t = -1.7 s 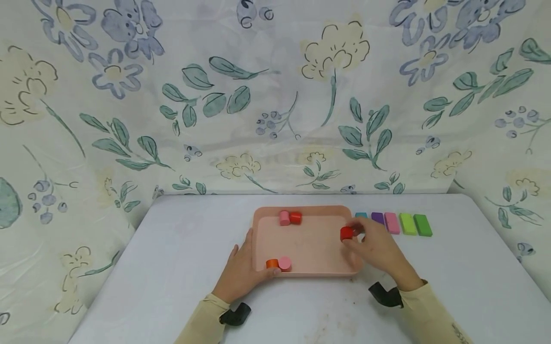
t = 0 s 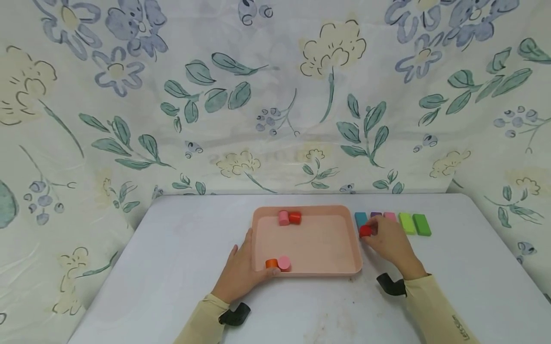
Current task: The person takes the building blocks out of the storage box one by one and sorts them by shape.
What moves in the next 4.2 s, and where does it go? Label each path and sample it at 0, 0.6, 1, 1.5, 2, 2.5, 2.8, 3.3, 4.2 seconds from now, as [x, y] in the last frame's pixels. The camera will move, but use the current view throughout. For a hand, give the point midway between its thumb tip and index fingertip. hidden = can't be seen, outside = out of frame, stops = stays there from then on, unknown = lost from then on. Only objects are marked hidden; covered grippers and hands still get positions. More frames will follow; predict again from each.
right hand: [350, 231] [352, 234] [352, 234] [349, 228] [337, 227] [321, 232] [309, 239] [295, 248] [272, 254]

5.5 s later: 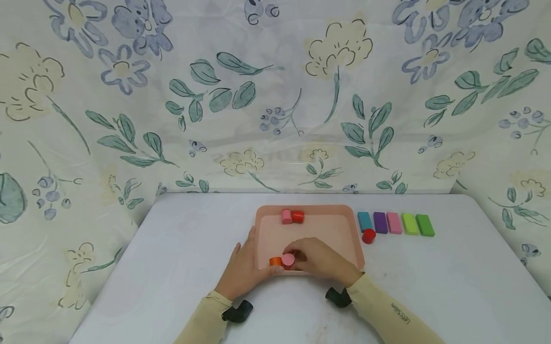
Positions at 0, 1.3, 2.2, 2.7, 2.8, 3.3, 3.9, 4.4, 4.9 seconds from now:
pink cylinder block: [288, 259] [315, 250] [343, 243] [359, 239] [363, 237] [372, 232] [382, 228] [385, 229] [385, 232]
right hand: [272, 261] [297, 251] [326, 243] [341, 239] [344, 238] [353, 233] [364, 228] [367, 229] [366, 233]

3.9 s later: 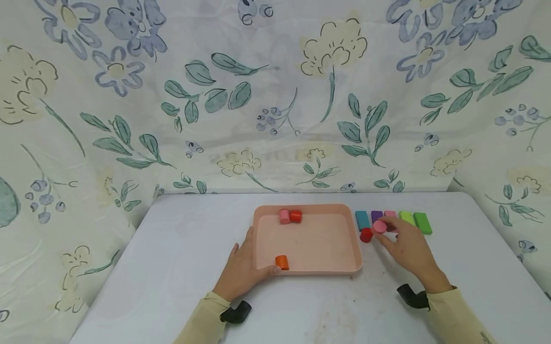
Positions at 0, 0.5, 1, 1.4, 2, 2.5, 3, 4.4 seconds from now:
right hand: [361, 227] [364, 228] [364, 232] [364, 233] [366, 228] [357, 226] [329, 231] [277, 252]

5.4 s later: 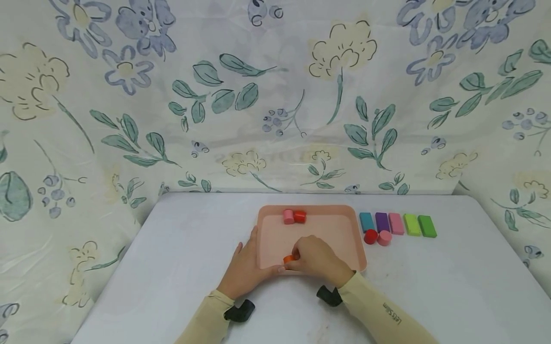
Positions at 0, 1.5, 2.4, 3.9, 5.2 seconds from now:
orange cylinder block: [289, 260] [305, 250] [329, 243] [377, 234] [400, 234]
right hand: [275, 264] [289, 250] [312, 242] [359, 234] [384, 233]

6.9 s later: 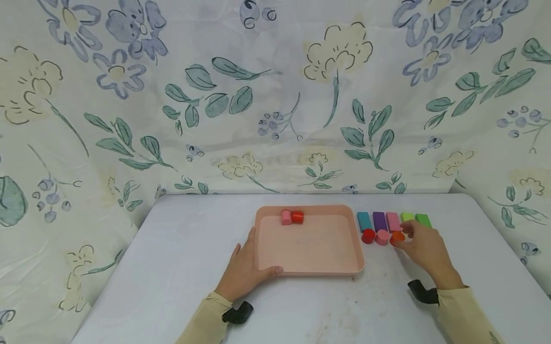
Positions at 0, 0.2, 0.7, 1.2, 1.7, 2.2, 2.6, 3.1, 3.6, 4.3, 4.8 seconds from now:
right hand: [382, 235] [381, 233] [366, 232] [347, 229] [324, 221] [306, 214] [292, 214] [283, 217] [281, 218] [282, 219] [286, 219]

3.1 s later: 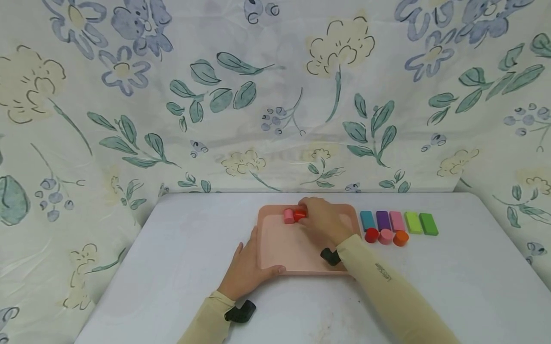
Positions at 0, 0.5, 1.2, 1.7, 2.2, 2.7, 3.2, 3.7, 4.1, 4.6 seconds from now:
red cylinder block: [300, 215] [298, 216] [299, 216] [302, 216] [308, 213] [317, 212] [330, 214] [348, 217] [366, 222] [384, 228]
right hand: [285, 213] [283, 215] [284, 216] [288, 216] [293, 215] [302, 213] [314, 214] [333, 217] [351, 221] [366, 225]

